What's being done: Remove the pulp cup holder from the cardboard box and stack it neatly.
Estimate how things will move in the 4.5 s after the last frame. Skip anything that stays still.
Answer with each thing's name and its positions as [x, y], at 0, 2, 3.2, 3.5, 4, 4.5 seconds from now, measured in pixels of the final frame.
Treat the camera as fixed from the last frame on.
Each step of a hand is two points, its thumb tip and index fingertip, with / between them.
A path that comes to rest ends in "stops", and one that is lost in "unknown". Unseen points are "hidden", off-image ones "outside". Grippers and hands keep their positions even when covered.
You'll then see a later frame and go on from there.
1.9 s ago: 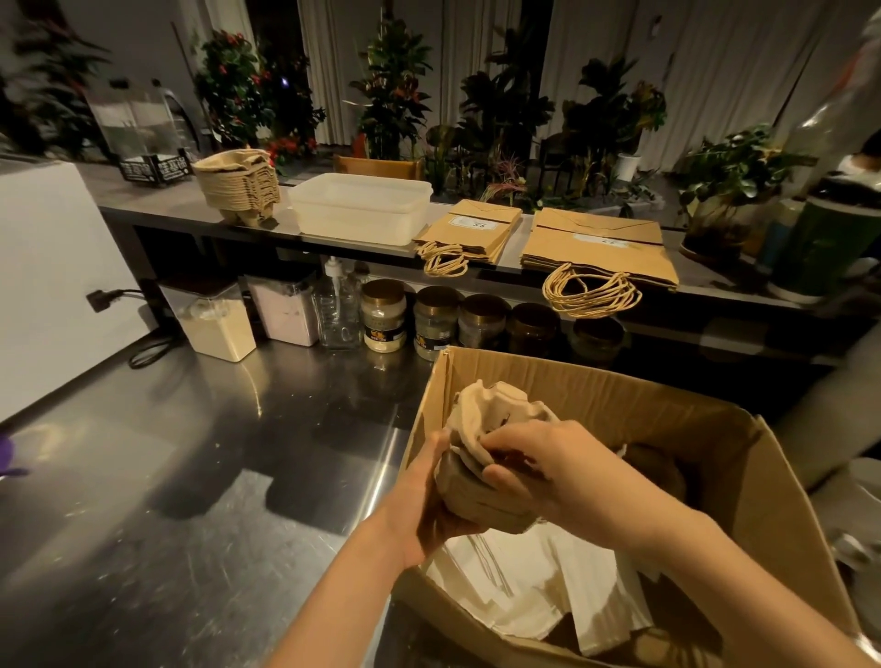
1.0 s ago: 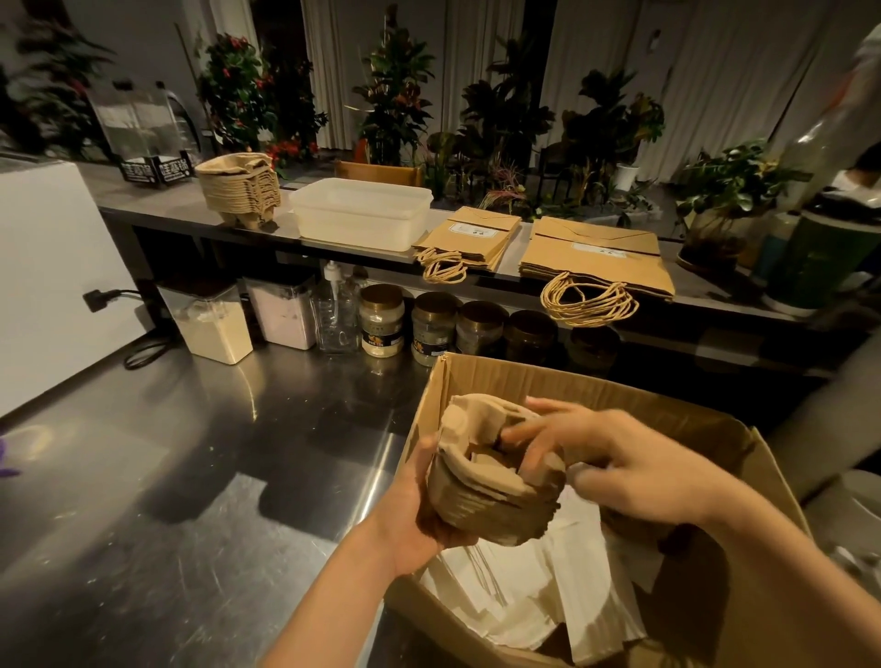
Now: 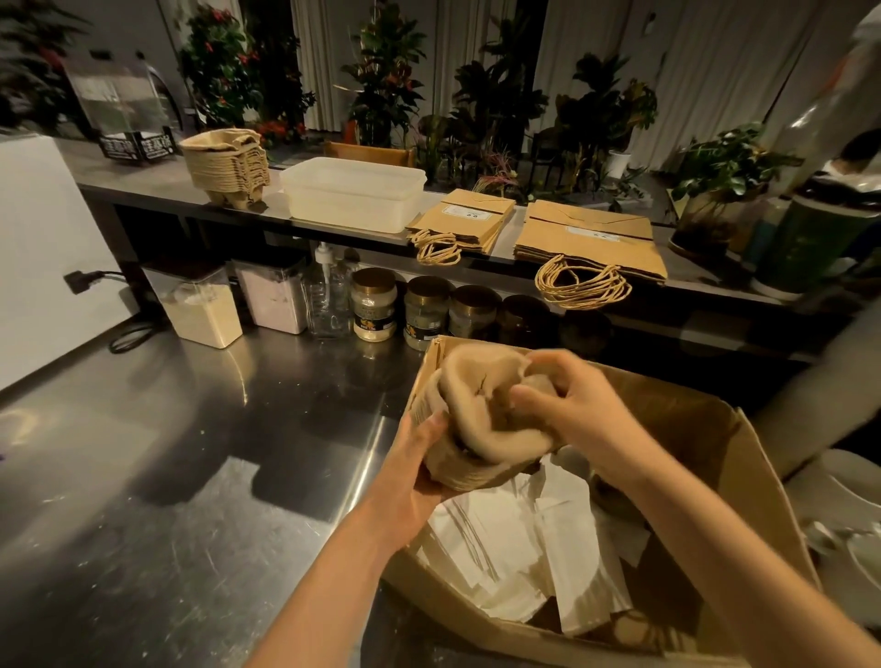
stack of pulp cup holders: [485, 416] [458, 420] [433, 407] [438, 410] [450, 423] [453, 416]
single pulp cup holder: hidden [618, 472] [492, 435] [504, 417] [559, 352] [460, 395]
left hand: [456, 416]/[452, 392] [420, 397]/[441, 392] [400, 400]/[426, 381] [406, 402]/[427, 383] [424, 406]/[425, 394] [422, 401]/[425, 391]
right hand: [508, 389]/[517, 361] [645, 453]/[654, 443] [499, 448]/[520, 429] [508, 441]/[515, 435] [572, 369]/[552, 356] [473, 410]/[483, 366]

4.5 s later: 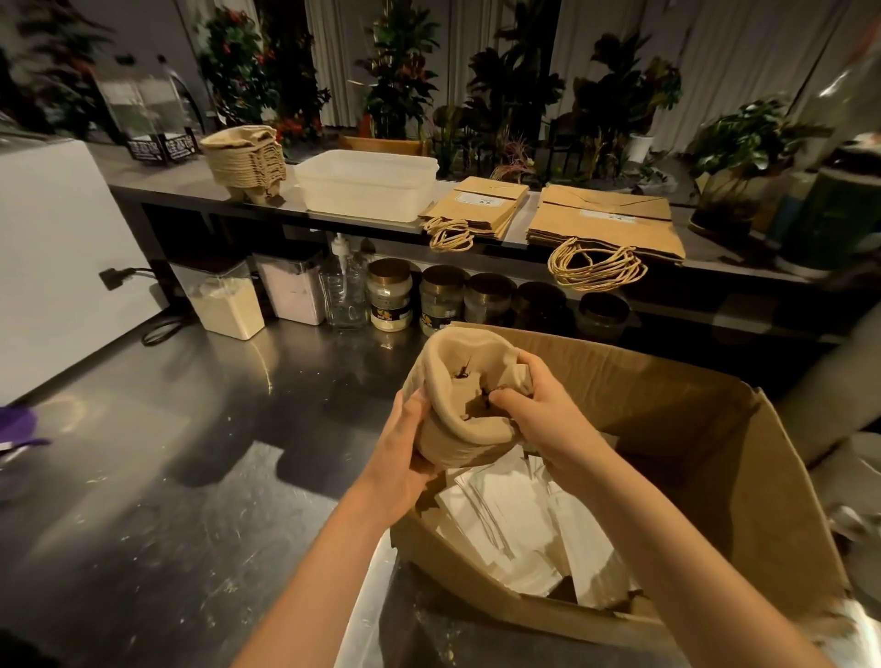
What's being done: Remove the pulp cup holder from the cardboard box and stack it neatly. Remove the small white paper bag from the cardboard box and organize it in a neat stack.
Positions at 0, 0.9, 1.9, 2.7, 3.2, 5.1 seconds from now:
stack of pulp cup holders: [465, 397] [492, 367] [219, 108] [242, 128] stops
left hand: [434, 380]/[438, 373] [459, 343]/[459, 339] [162, 77]/[173, 86] [190, 97]/[208, 111] [160, 81]/[191, 105] [506, 457]/[472, 454]
right hand: [484, 390]/[494, 347] [514, 347]/[511, 328] [220, 74]/[231, 84] [242, 92]/[246, 93] [237, 76]/[264, 76] [566, 480]/[599, 479]

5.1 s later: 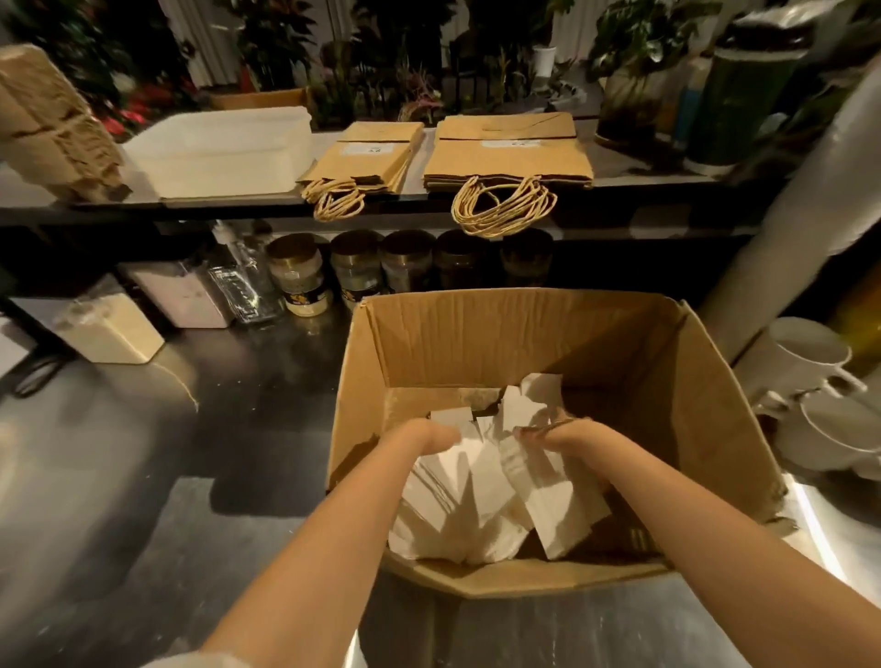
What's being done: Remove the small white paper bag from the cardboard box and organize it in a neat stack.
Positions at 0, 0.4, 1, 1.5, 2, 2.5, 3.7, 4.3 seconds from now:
large bunch of white paper bags: [489, 482] [504, 474] [495, 378] [161, 375] [180, 542] [188, 519] stops
small bunch of white paper bags: hidden hidden [452, 493] [452, 493] [452, 493] [452, 493] [496, 487] [498, 494]
left hand: [451, 429]/[418, 431] [497, 418]/[480, 450] [479, 309]/[484, 337] [130, 290]/[177, 319] [148, 496]/[143, 487] [145, 421]/[153, 404] [478, 482]/[441, 467] [489, 501]/[436, 471]
right hand: [516, 434]/[550, 421] [492, 422]/[530, 413] [486, 323]/[484, 336] [150, 299]/[163, 307] [192, 476]/[241, 445] [187, 402]/[201, 413] [502, 428]/[525, 398] [545, 470]/[544, 440]

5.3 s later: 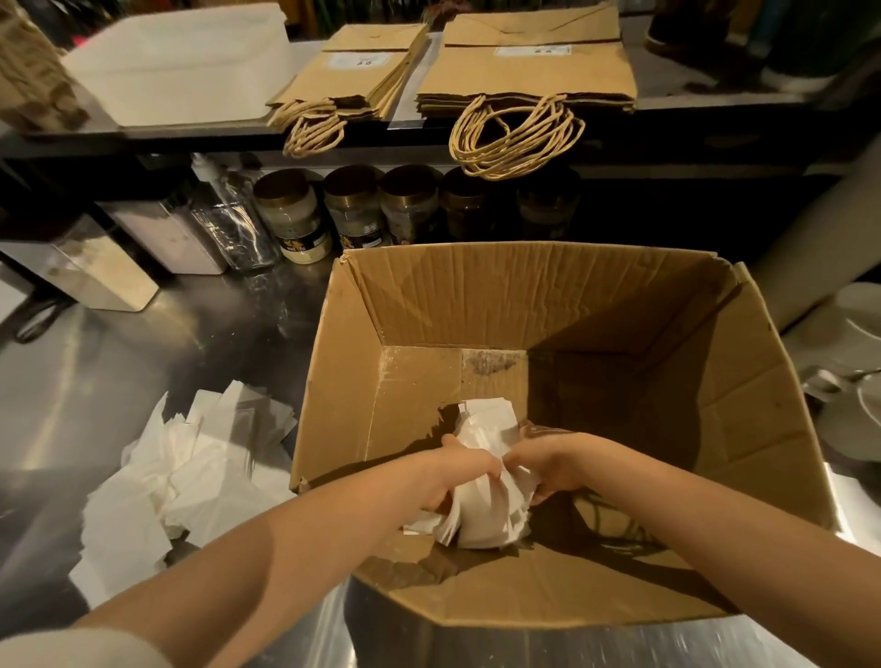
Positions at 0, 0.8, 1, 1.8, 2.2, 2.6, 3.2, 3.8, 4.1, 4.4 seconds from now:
small bunch of white paper bags: [485, 475] [477, 482] [476, 484] [472, 329] [428, 389] [431, 374] [458, 463] [458, 465] [457, 465] [457, 447]
single white paper bag: hidden hidden hidden [477, 477] [477, 477] [477, 477] [483, 503] [479, 501] hidden hidden
left hand: [498, 477]/[446, 443] [476, 484]/[416, 463] [477, 481]/[435, 461] [483, 344]/[454, 262] [459, 390]/[416, 341] [429, 388]/[413, 345] [440, 461]/[426, 418] [444, 455]/[421, 411] [451, 442]/[434, 411] [472, 454]/[448, 427]
right hand: [502, 467]/[497, 466] [492, 476]/[496, 461] [495, 476]/[495, 457] [458, 355]/[448, 323] [430, 384]/[433, 376] [468, 357]/[450, 367] [474, 422]/[514, 422] [469, 439]/[485, 445] [469, 441]/[469, 449] [469, 411]/[462, 428]

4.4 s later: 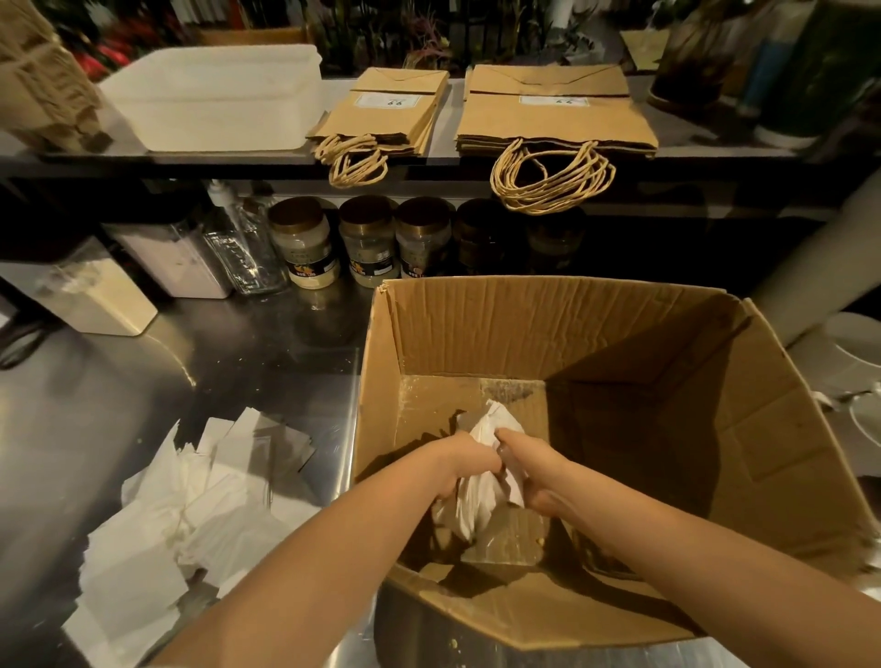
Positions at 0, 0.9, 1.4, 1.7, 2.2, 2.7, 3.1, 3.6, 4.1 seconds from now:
small bunch of white paper bags: [482, 471] [286, 365] [198, 511] [229, 519] [229, 519] [229, 519] hidden hidden hidden
thin stack of white paper bags: hidden hidden hidden hidden hidden hidden [178, 598] [170, 601] [178, 569]
left hand: [503, 477]/[471, 451] [294, 415]/[287, 307] [175, 553]/[148, 476] [201, 559]/[181, 497] [188, 577]/[162, 521] [183, 604]/[178, 537] [107, 547]/[124, 519] [110, 552]/[133, 547] [158, 564]/[179, 534]
right hand: [495, 434]/[488, 452] [256, 318]/[277, 315] [218, 493]/[280, 442] [236, 554]/[271, 496] [228, 604]/[239, 528] [232, 645]/[236, 588] [161, 605]/[194, 559] [185, 585]/[197, 588] [204, 559]/[203, 553]

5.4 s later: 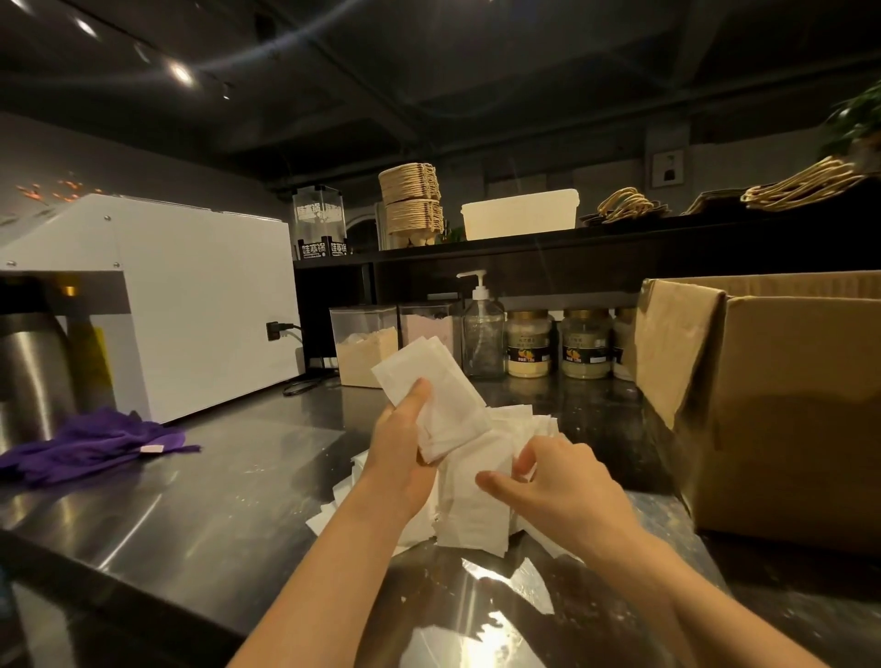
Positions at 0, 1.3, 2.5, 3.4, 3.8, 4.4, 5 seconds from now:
thin stack of white paper bags: [431, 397] [449, 406] [491, 423] [500, 433] [469, 421] [434, 408] [447, 408]
left hand: [426, 378]/[436, 376] [449, 392]/[449, 379] [451, 379]/[490, 381] [510, 422]/[509, 396] [479, 409]/[480, 393] [445, 393]/[446, 383] [456, 394]/[450, 384]
right hand: [475, 463]/[516, 480] [483, 482]/[495, 469] [503, 430]/[504, 412] [528, 408]/[532, 406] [534, 393]/[534, 374] [488, 464]/[522, 466] [481, 474]/[505, 470]

